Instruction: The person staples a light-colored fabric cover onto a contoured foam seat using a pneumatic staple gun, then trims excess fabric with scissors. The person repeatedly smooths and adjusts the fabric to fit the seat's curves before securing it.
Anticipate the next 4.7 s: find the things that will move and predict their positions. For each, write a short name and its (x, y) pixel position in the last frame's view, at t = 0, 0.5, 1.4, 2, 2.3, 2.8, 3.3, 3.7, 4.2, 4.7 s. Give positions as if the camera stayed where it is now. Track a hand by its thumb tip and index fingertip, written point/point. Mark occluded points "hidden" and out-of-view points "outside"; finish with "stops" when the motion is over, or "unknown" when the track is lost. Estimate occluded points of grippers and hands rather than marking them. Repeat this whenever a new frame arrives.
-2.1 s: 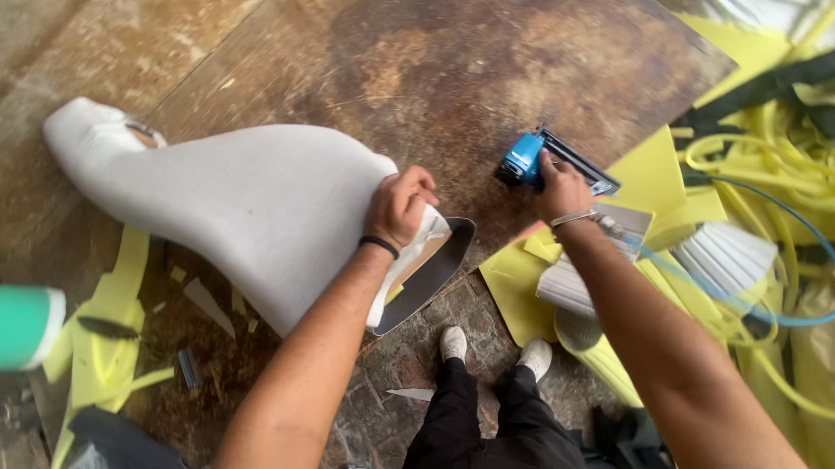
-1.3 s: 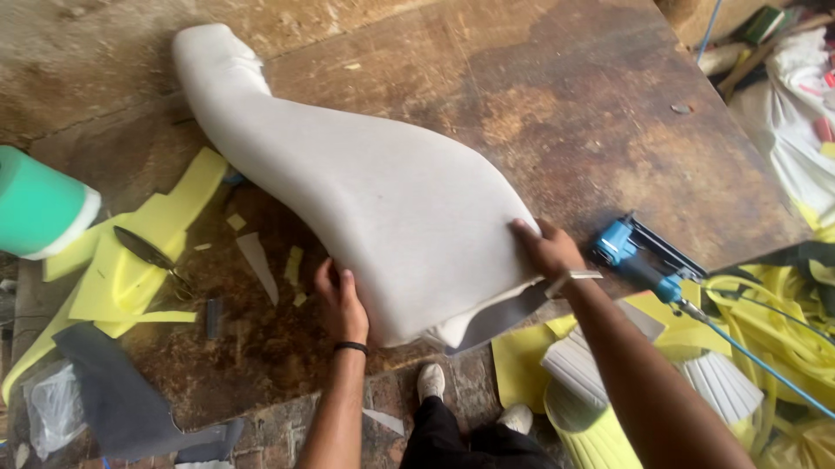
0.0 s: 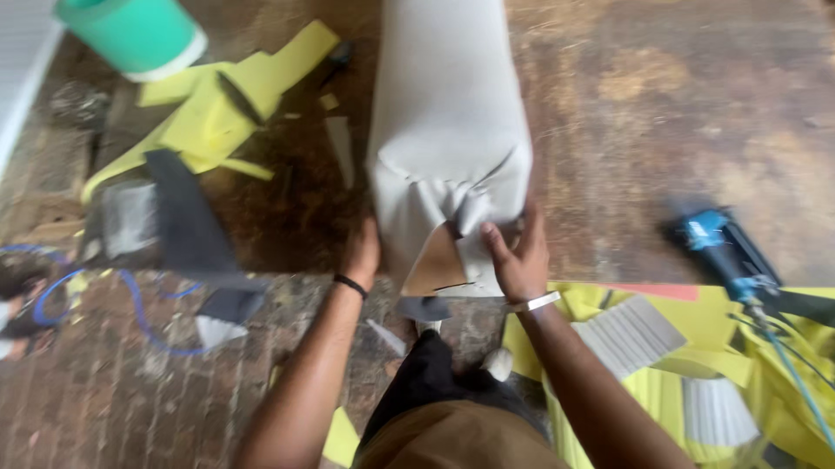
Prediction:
light grey fabric-covered seat: (450, 111) (463, 128) (461, 129) (431, 108) stops
large brass-handled scissors: (248, 111) (248, 111) (270, 119) (425, 275) (487, 336) (455, 324) (455, 318) (453, 309) (456, 301) (456, 292)
left hand: (372, 212)/(385, 204) (312, 186)/(299, 184) (273, 149)/(280, 128) (451, 306)/(452, 289) (431, 259)/(418, 241) (444, 251)/(429, 258) (442, 249)/(431, 257) (443, 251)/(432, 259) (445, 258)/(430, 266) (444, 261)/(437, 267)
right hand: (495, 229)/(532, 198) (497, 236)/(538, 206) (490, 247)/(532, 225) (439, 386)/(422, 364) (462, 386)/(476, 391) (454, 375)/(455, 376) (452, 368)/(462, 374) (446, 363)/(460, 369) (452, 343)/(458, 350) (451, 347)/(465, 351)

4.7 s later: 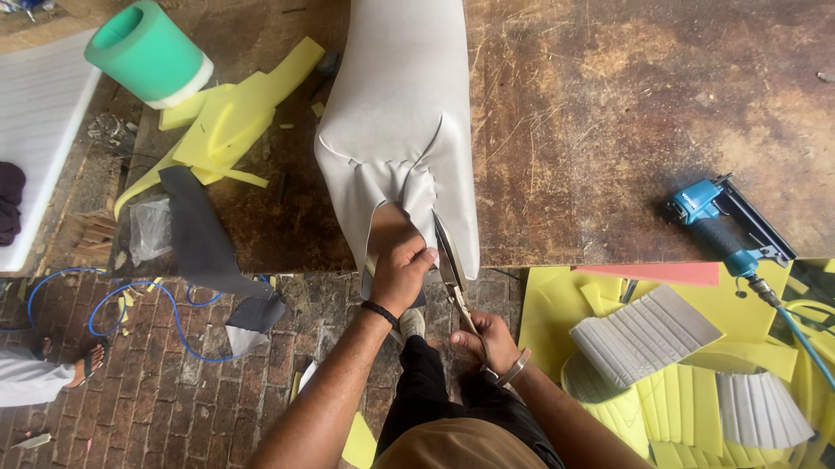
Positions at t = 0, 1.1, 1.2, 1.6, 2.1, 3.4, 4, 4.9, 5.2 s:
large brass-handled scissors: (454, 284) (466, 262) (465, 260) (468, 265) (478, 252) (472, 283) (453, 271) (460, 271) (465, 272)
left hand: (433, 251)/(429, 259) (426, 272)/(418, 287) (425, 272)/(417, 286) (420, 273)/(410, 291) (413, 277)/(404, 294) (432, 215)/(393, 197) (402, 201)/(391, 225) (382, 218)/(392, 224) (399, 221)/(396, 235)
right hand: (453, 340)/(470, 345) (465, 315)/(481, 322) (467, 316)/(484, 321) (475, 322)/(489, 326) (490, 302)/(500, 307) (490, 333)/(492, 336) (475, 322)/(473, 325) (477, 322)/(487, 325) (485, 325)/(492, 330)

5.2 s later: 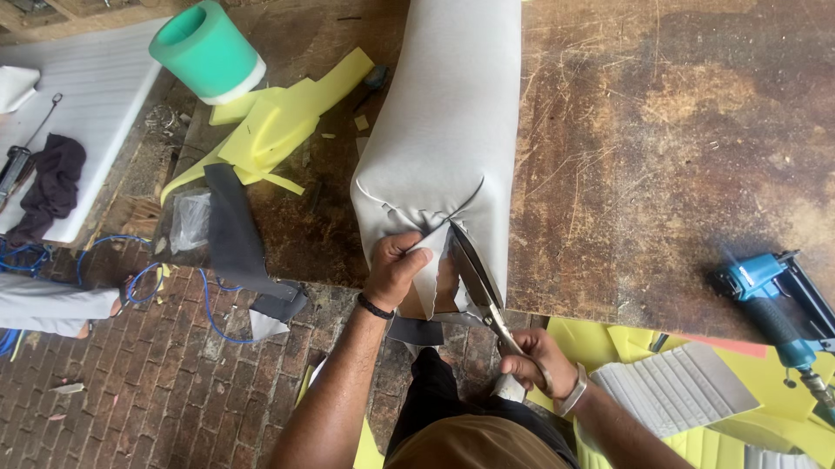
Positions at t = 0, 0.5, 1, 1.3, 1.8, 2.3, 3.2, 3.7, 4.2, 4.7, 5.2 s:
light grey fabric-covered seat: (446, 130) (446, 130) (446, 130) (446, 130) (446, 130) (446, 130) (446, 130) (446, 130) (446, 130) (455, 141) (466, 128)
large brass-handled scissors: (491, 306) (497, 307) (496, 305) (496, 302) (512, 310) (503, 302) (520, 310) (347, 274) (336, 220) (307, 212) (307, 212)
light grey fabric offcut: hidden hidden hidden hidden hidden (449, 268) (410, 262) (297, 184) stops
left hand: (429, 252)/(424, 266) (422, 249)/(432, 253) (429, 252)/(431, 261) (431, 255)/(431, 265) (425, 247)/(426, 258) (436, 254)/(435, 267) (380, 250)/(387, 259) (350, 265)/(367, 241) (355, 229)/(337, 219) (371, 214)/(369, 183) (450, 226)/(447, 144)
right hand: (505, 366)/(512, 370) (517, 361)/(524, 367) (509, 357)/(525, 359) (504, 359)/(517, 362) (526, 360)/(534, 362) (515, 358)/(529, 360) (521, 361)/(538, 368) (371, 342)/(401, 344) (406, 302)/(405, 283) (470, 292)/(549, 278) (499, 280)/(558, 274)

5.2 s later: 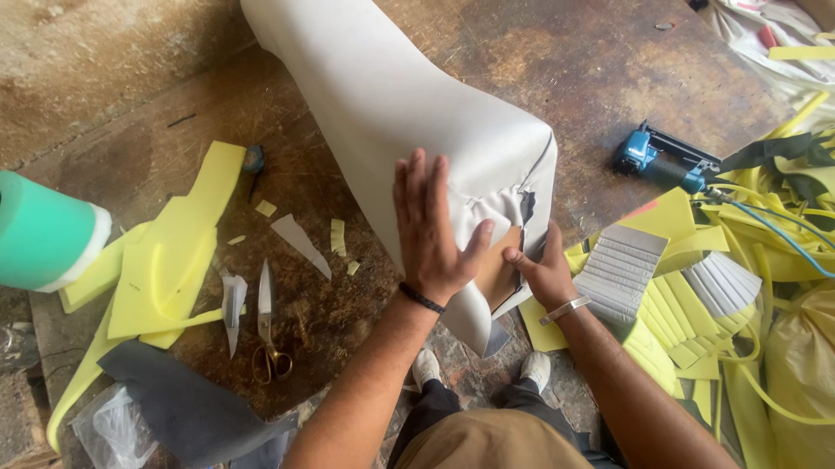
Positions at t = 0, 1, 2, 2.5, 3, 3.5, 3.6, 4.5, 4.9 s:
light grey fabric-covered seat: (424, 137) (455, 143) (501, 139) (531, 153) stops
blue pneumatic staple gun: (665, 159) (665, 159) (665, 159) (693, 147) (652, 201) (653, 235) (654, 244) (627, 261) (604, 276)
left hand: (486, 218)/(437, 153) (517, 236)/(504, 189) (531, 249)/(538, 200) (535, 250)/(553, 197) (532, 248)/(551, 195) (528, 247)/(550, 193) (528, 247)/(550, 191) (491, 271)/(500, 226) (485, 279)/(509, 226)
right hand: (505, 250)/(535, 218) (556, 255)/(511, 251) (502, 253)/(482, 269) (606, 176)/(625, 133) (601, 220)/(618, 218) (574, 261)/(574, 244) (573, 265)/(574, 245) (553, 280)/(554, 265) (539, 297)/(536, 282)

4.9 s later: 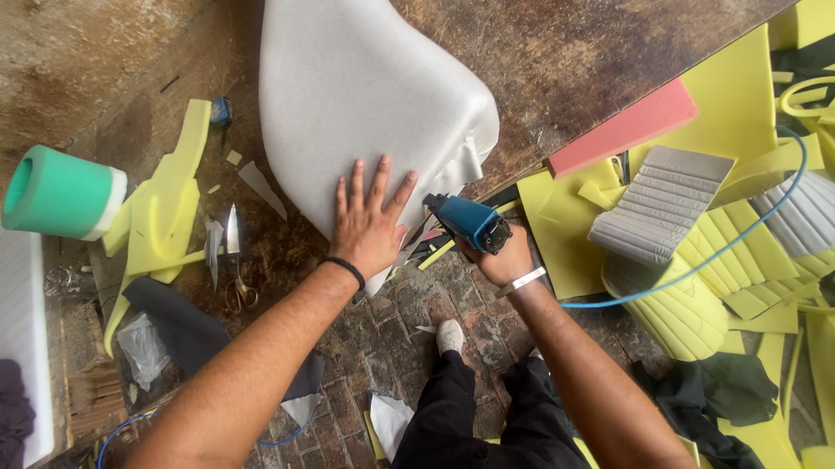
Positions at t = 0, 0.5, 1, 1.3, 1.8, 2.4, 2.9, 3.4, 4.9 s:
light grey fabric-covered seat: (359, 98) (359, 98) (359, 98) (359, 98) (359, 98) (359, 98) (359, 98) (359, 98) (338, 83)
blue pneumatic staple gun: (467, 224) (444, 247) (445, 257) (442, 262) (455, 277) (426, 317) (419, 286) (415, 281) (611, 60)
left hand: (402, 227)/(411, 169) (404, 233)/(394, 163) (390, 242)/(378, 170) (383, 236)/(385, 162) (360, 241)/(400, 195) (409, 237)/(425, 218) (411, 216)/(434, 186) (414, 211)/(432, 180) (387, 205)/(385, 177)
right hand: (458, 243)/(461, 226) (439, 261)/(445, 245) (436, 270)/(446, 249) (434, 274)/(442, 255) (443, 283)/(460, 266) (418, 308)/(426, 313) (419, 269)/(414, 274) (415, 264)/(411, 266) (588, 96)/(591, 45)

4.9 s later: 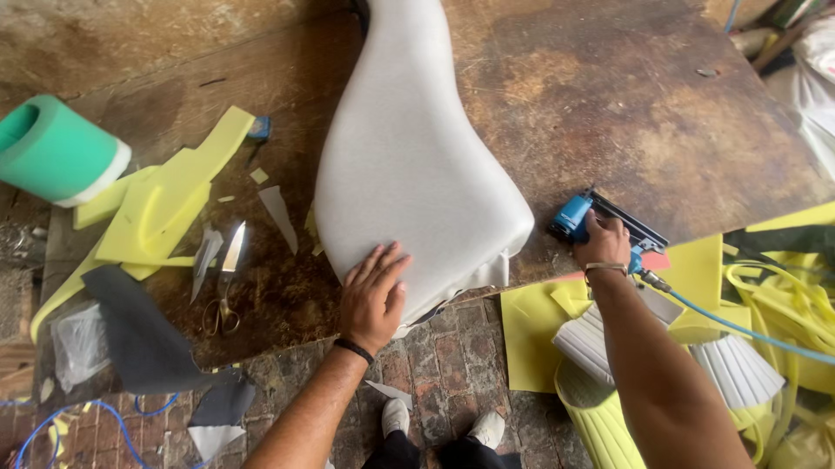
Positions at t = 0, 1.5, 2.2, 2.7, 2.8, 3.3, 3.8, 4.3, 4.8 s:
light grey fabric-covered seat: (408, 169) (392, 161) (366, 152) (366, 149) (367, 143) (365, 155) stops
blue pneumatic staple gun: (603, 228) (555, 278) stops
large brass-handled scissors: (227, 280) (227, 280) (245, 282) (261, 285) (259, 290) (198, 340) (202, 438) (317, 404) (296, 360)
left hand: (400, 281)/(406, 255) (385, 272)/(410, 267) (289, 279)/(270, 272) (304, 292)/(281, 288) (303, 291)/(280, 288) (312, 312)/(319, 314) (348, 379)/(363, 357) (368, 266)/(371, 265) (355, 292)/(346, 291)
right hand: (577, 246)/(590, 210) (418, 170)/(426, 142) (430, 173)/(451, 140) (431, 180)/(445, 148) (437, 179)/(446, 144) (306, 382)/(308, 355) (332, 400)/(347, 383) (365, 385)/(395, 399) (366, 343)/(388, 364)

